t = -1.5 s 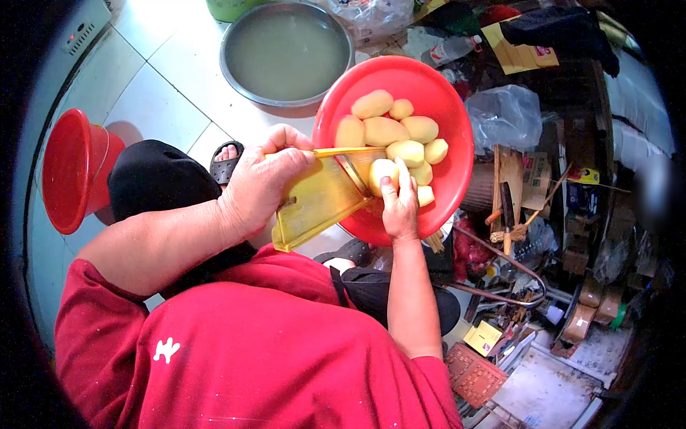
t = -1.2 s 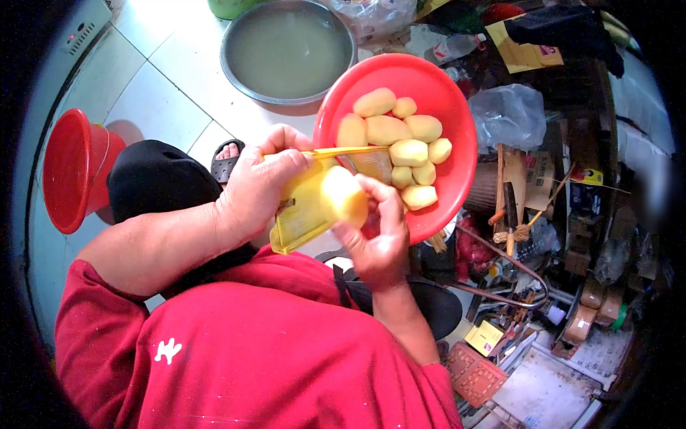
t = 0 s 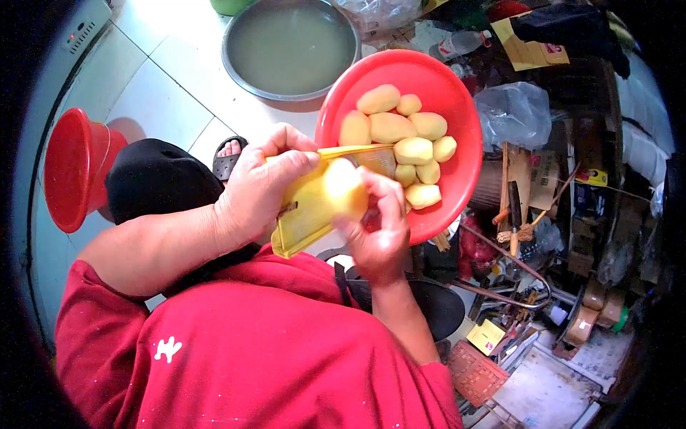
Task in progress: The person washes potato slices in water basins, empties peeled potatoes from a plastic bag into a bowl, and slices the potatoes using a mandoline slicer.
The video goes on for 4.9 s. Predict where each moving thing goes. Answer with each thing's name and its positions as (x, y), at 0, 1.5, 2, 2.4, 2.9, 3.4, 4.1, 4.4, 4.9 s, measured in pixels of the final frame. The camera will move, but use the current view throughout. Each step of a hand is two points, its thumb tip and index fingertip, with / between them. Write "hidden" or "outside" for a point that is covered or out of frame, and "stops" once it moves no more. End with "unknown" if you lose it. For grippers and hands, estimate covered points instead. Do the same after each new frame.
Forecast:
peeled potato: (345, 189) (350, 183) (384, 171) (376, 169) (385, 168) (363, 172) (377, 165) hidden hidden
right hand: (351, 198)/(372, 172) (346, 195)/(368, 172) (373, 174)/(388, 164) (385, 154)/(391, 156) (392, 156)/(394, 161) (372, 161)/(376, 165) (386, 150)/(390, 142) (378, 154)/(380, 146) (384, 152)/(387, 143)

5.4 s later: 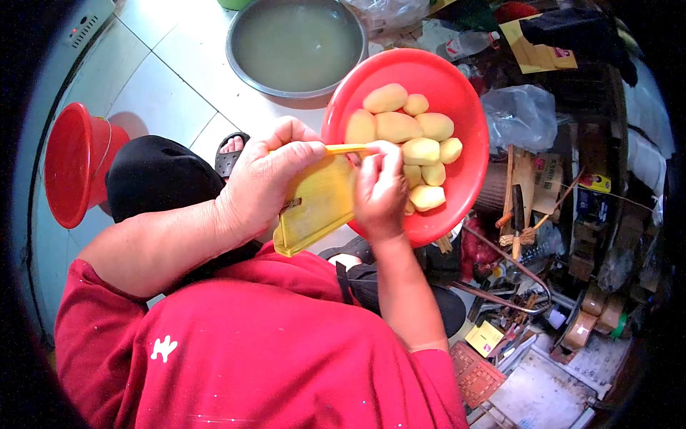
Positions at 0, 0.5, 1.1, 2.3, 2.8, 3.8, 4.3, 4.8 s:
yellow mandoline slicer: (325, 196) (329, 199) (343, 197) (372, 195) (352, 196) (332, 195) (334, 194) (329, 198)
large oval peeled potato: (420, 151) (420, 151) (420, 151) (425, 159) (395, 190) (385, 190) (401, 178) (376, 191)
left hand: (316, 149)/(318, 154) (320, 151)/(322, 154) (318, 155)/(322, 154) (324, 141)/(329, 138) (325, 141)/(328, 140) (317, 165)/(318, 158) (318, 167)/(317, 157) (318, 155)/(329, 149)
right hand: (372, 160)/(375, 148) (386, 151)/(386, 143) (347, 145)/(347, 148) (424, 171)/(434, 146) (407, 188)/(403, 172) (372, 193)/(389, 174) (387, 174)/(401, 169) (363, 190)/(384, 178)

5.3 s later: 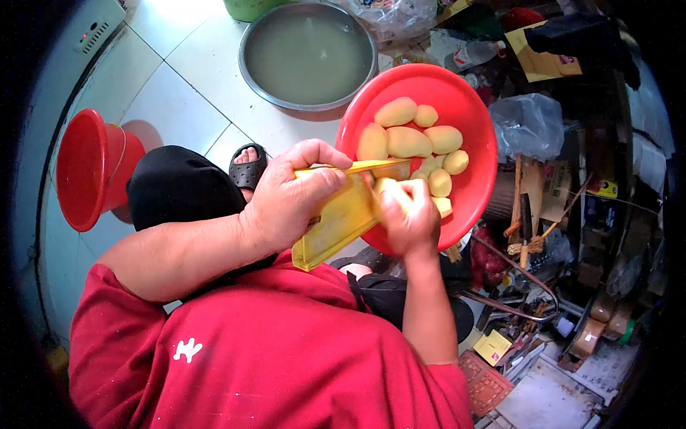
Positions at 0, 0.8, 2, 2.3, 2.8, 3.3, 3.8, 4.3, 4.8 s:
large oval peeled potato: (391, 197) (393, 190) (392, 188) (391, 188) (388, 189) (390, 189) (393, 188) (374, 197) (386, 191)
right hand: (382, 193)/(401, 188) (393, 176)/(407, 181) (393, 173)/(402, 182) (397, 170)/(401, 181) (392, 172)/(399, 181) (379, 181)/(385, 186) (408, 167)/(405, 178) (399, 179)/(400, 168) (409, 173)/(409, 164)

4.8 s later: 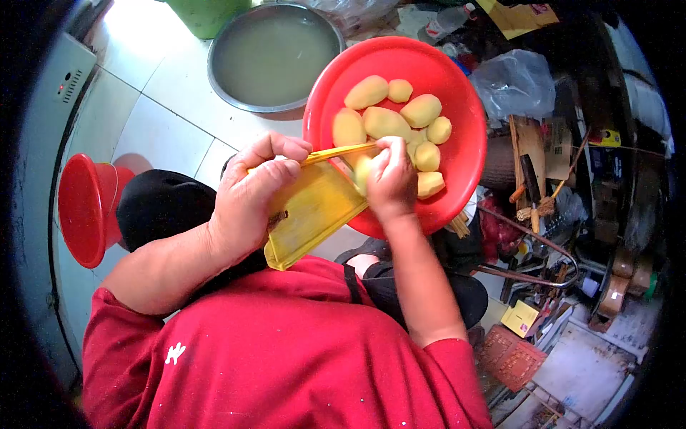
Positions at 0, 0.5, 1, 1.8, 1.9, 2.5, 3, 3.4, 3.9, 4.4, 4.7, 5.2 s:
yellow mandoline slicer: (319, 204) (331, 200) (335, 201) (353, 207) (355, 208) (372, 209) (363, 209) (360, 209) (369, 201) (368, 201) (362, 200) (344, 204)
large oval peeled potato: (364, 174) (373, 169) (364, 171) (378, 163) (377, 162) (381, 167) (376, 169) hidden hidden hidden hidden hidden
small peeled potato: hidden hidden hidden hidden hidden hidden hidden hidden (409, 162) (409, 162) (411, 159) (393, 178)
left hand: (290, 166)/(303, 161) (291, 167)/(305, 157) (294, 169)/(310, 159) (307, 174)/(323, 163) (312, 172)/(327, 161) (332, 166)/(342, 163) (329, 167)/(342, 161) (329, 169)/(341, 162) (326, 160)/(342, 154) (328, 163)/(341, 154) (325, 159)/(336, 151) (321, 161)/(333, 150)
right hand: (384, 151)/(383, 142) (389, 150)/(388, 139) (377, 153)/(380, 138) (389, 146)/(391, 132) (393, 145)/(394, 134) (397, 147)/(393, 138) (390, 147)/(388, 138) (391, 148)/(389, 138) (436, 169)/(434, 161) (411, 171)/(414, 154) (412, 168)/(416, 146) (386, 197)/(403, 158)

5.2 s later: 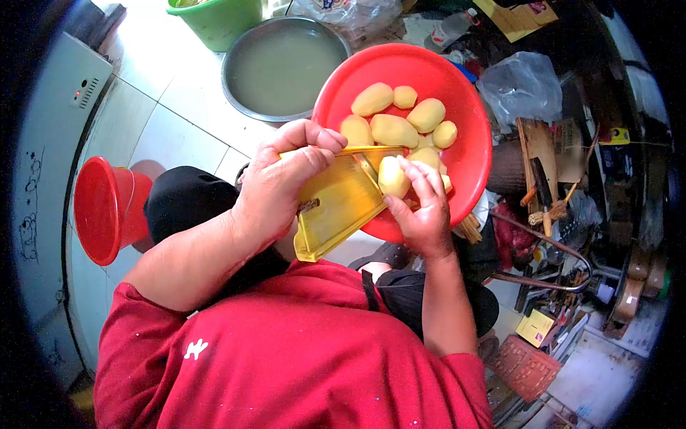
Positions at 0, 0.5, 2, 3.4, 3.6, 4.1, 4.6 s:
small peeled potato: (393, 177) (363, 193) (383, 174) (393, 173) (357, 202) (368, 188) (393, 176)
left hand: (320, 157)/(331, 148) (315, 158)/(326, 153) (317, 166)/(328, 158) (328, 162)/(338, 156) stops
right hand: (390, 197)/(404, 158) (366, 209)/(380, 173) (379, 183)/(391, 167) (395, 171)/(398, 168) (368, 201)/(378, 189) (380, 190)/(384, 184) (394, 176)/(397, 177)

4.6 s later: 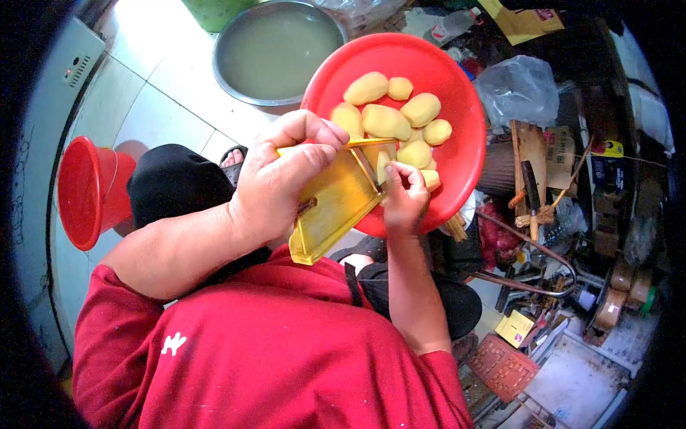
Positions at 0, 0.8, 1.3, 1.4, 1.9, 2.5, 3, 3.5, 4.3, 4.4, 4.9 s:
yellow mandoline slicer: (339, 196) (339, 198) (337, 199) (336, 196) (335, 197) (333, 205) (351, 205) (381, 184) (358, 206) (376, 226) (363, 159)
small peeled potato: (383, 168) (381, 174) (381, 174) (381, 171) (366, 185) (355, 195) (366, 197) (335, 228) hidden hidden hidden
left hand: (321, 152)/(331, 146) (322, 152)/(333, 150) (319, 153)/(330, 150) (319, 152)/(331, 148) (319, 152)/(332, 142) (292, 174)/(318, 156) (266, 196)/(284, 162) (292, 213)/(305, 181) (252, 232)/(262, 199) (243, 227)/(253, 192) (185, 144)/(205, 111)
right hand: (383, 169)/(386, 170) (384, 168)/(383, 171) (388, 165)/(384, 169) (389, 163)/(385, 166) (374, 185)/(372, 181) (387, 204)/(387, 192) (374, 210)/(392, 190) (315, 254)/(357, 209) (461, 175)/(458, 168) (458, 175)/(453, 166) (471, 202)/(463, 201)

